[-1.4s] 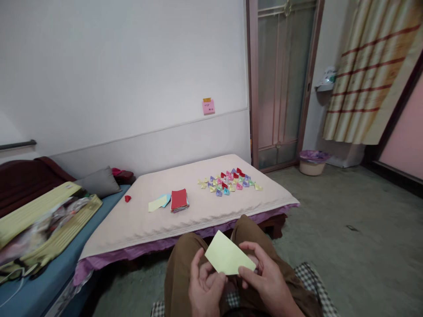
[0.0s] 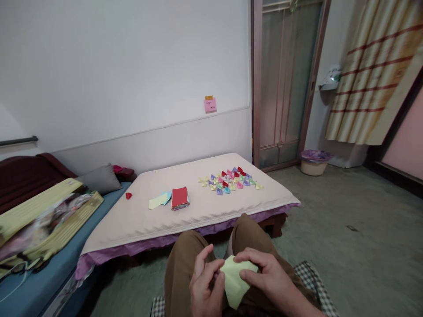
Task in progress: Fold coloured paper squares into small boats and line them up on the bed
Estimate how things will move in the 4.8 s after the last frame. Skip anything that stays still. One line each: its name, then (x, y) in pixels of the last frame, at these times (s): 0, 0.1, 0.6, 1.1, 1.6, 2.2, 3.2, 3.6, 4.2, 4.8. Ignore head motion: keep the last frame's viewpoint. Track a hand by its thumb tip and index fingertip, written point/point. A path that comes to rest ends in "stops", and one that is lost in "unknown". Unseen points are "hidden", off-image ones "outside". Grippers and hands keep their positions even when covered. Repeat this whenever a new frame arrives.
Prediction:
pale yellow-green folded paper: (235, 278) (236, 281) (232, 271) (229, 252) (236, 265) (232, 270) (234, 277) (234, 278) (230, 272) (229, 263)
left hand: (221, 270)/(226, 265) (222, 270)/(227, 269) (217, 270)/(225, 270) (221, 278)/(228, 271) (224, 266)/(214, 252) (223, 274)/(216, 264) (227, 280)/(218, 258) (225, 278)/(226, 271) (221, 274)/(220, 278) (228, 279)/(231, 269)
right hand: (242, 272)/(234, 266) (242, 271)/(236, 270) (238, 268)/(239, 277) (238, 271)/(228, 253) (241, 274)/(237, 266) (244, 270)/(239, 250) (240, 280)/(241, 273) (241, 279)/(238, 274) (243, 274)/(238, 280) (238, 269)/(233, 268)

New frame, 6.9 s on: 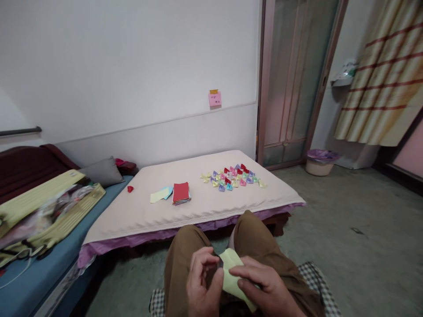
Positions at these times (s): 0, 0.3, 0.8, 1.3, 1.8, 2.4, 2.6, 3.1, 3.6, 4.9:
pale yellow-green folded paper: (233, 275) (230, 277) (229, 280) (229, 281) (230, 281) (229, 275) (229, 274) (230, 277) (234, 285) (230, 273)
left hand: (220, 267)/(218, 263) (217, 263)/(219, 265) (220, 264)/(223, 265) (217, 259)/(219, 264) (216, 259)/(211, 250) (223, 264)/(222, 266) (224, 265)/(223, 269) (225, 268)/(226, 271) (230, 274)/(221, 264) (231, 271)/(233, 265)
right hand: (239, 280)/(228, 279) (237, 283)/(224, 282) (234, 285)/(221, 287) (238, 288)/(224, 288) (238, 285)/(225, 284) (234, 282)/(222, 283) (233, 284)/(220, 285) (232, 286)/(219, 287) (242, 284)/(233, 287) (248, 279)/(243, 275)

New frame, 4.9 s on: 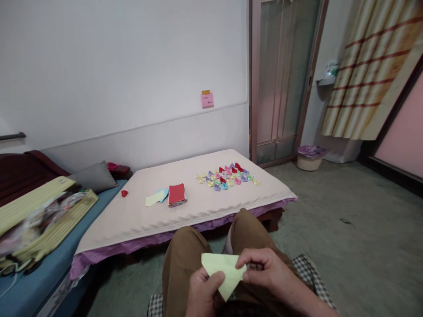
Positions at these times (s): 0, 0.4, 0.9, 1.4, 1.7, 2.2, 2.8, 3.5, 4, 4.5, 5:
pale yellow-green folded paper: (225, 272) (225, 272) (223, 268) (227, 271) (226, 269) (225, 267) (226, 268) (227, 269) (233, 260) (226, 264) (218, 254)
left hand: (226, 271)/(228, 264) (227, 270)/(231, 268) (223, 270)/(225, 267) (229, 276)/(231, 275) (225, 272)/(227, 271) (227, 271)/(226, 270) (228, 273)/(227, 270) (227, 274)/(228, 270) (217, 269)/(212, 253) (216, 267)/(220, 263) (220, 257)/(218, 255)
right hand: (243, 277)/(238, 273) (242, 273)/(237, 276) (239, 266)/(240, 267) (241, 261)/(244, 265) (245, 252)/(242, 250) (241, 260)/(244, 250) (238, 267)/(245, 257) (240, 264)/(239, 248) (247, 260)/(245, 247) (237, 257)/(235, 249) (226, 262)/(232, 269)

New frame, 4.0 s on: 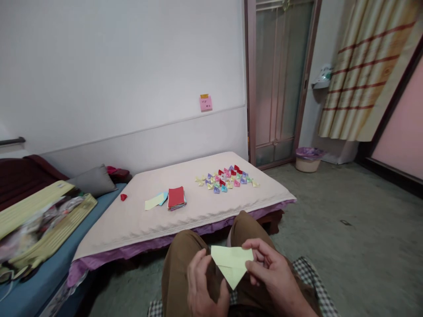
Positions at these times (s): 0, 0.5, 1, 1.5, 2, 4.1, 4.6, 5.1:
pale yellow-green folded paper: (232, 263) (225, 268) (217, 257) (222, 266) (225, 272) (222, 280) (226, 284) (229, 284)
left hand: (217, 273)/(212, 256) (215, 271)/(219, 266) (219, 261)/(218, 259) (223, 263)/(223, 259) (228, 271)/(224, 262) (224, 270)/(225, 274) (221, 265)/(212, 254) (221, 268)/(219, 265)
right hand: (246, 263)/(244, 250) (236, 260)/(234, 252) (225, 265)/(231, 273) (229, 267)/(235, 269) (232, 273)/(225, 268) (230, 277)/(236, 285) (233, 276)/(237, 286) (234, 275)/(235, 285)

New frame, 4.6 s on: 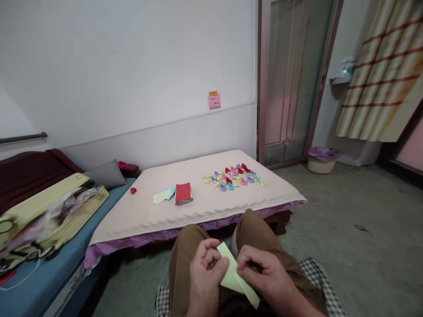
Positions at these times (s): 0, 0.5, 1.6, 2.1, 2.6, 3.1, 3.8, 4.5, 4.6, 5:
pale yellow-green folded paper: (233, 275) (235, 274) (233, 282) (233, 277) (234, 276) (234, 274) (232, 281) (240, 282) (242, 285) (230, 269)
left hand: (229, 256)/(219, 246) (228, 259)/(226, 257) (224, 254)/(226, 261) (218, 251)/(218, 243) (224, 259)/(221, 251) (226, 262)/(227, 261) (226, 258)/(224, 262) (237, 267)/(236, 278) (241, 274)/(240, 281) (224, 256)/(226, 263)
right hand: (240, 268)/(243, 277) (241, 267)/(242, 276) (238, 273)/(237, 285) (241, 269)/(239, 279) (239, 269)/(236, 280) (240, 270)/(235, 279) (239, 275)/(238, 277) (243, 274)/(242, 266) (242, 274)/(242, 267) (249, 270)/(244, 264)

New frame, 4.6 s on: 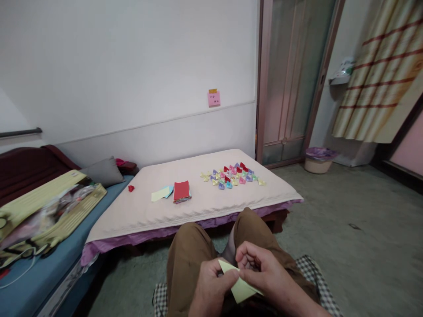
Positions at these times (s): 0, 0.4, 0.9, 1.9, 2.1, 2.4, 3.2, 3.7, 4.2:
pale yellow-green folded paper: (239, 283) (228, 266) (229, 268) (231, 269) (230, 267) (231, 267) (231, 267) (230, 264) (229, 268)
left hand: (238, 271)/(237, 279) (222, 254)/(224, 261) (226, 255)/(227, 263) (226, 258)/(228, 267) (223, 256)/(226, 264) (225, 257)/(226, 267) (226, 259)/(227, 271) (232, 265)/(234, 274) (233, 266)/(239, 272)
right hand: (239, 272)/(239, 265) (247, 268)/(242, 262) (245, 267)/(243, 265) (242, 264)/(242, 262) (245, 257)/(242, 258) (245, 256)/(245, 254) (244, 256)/(252, 270) (246, 259)/(242, 255) (246, 261)/(244, 266)

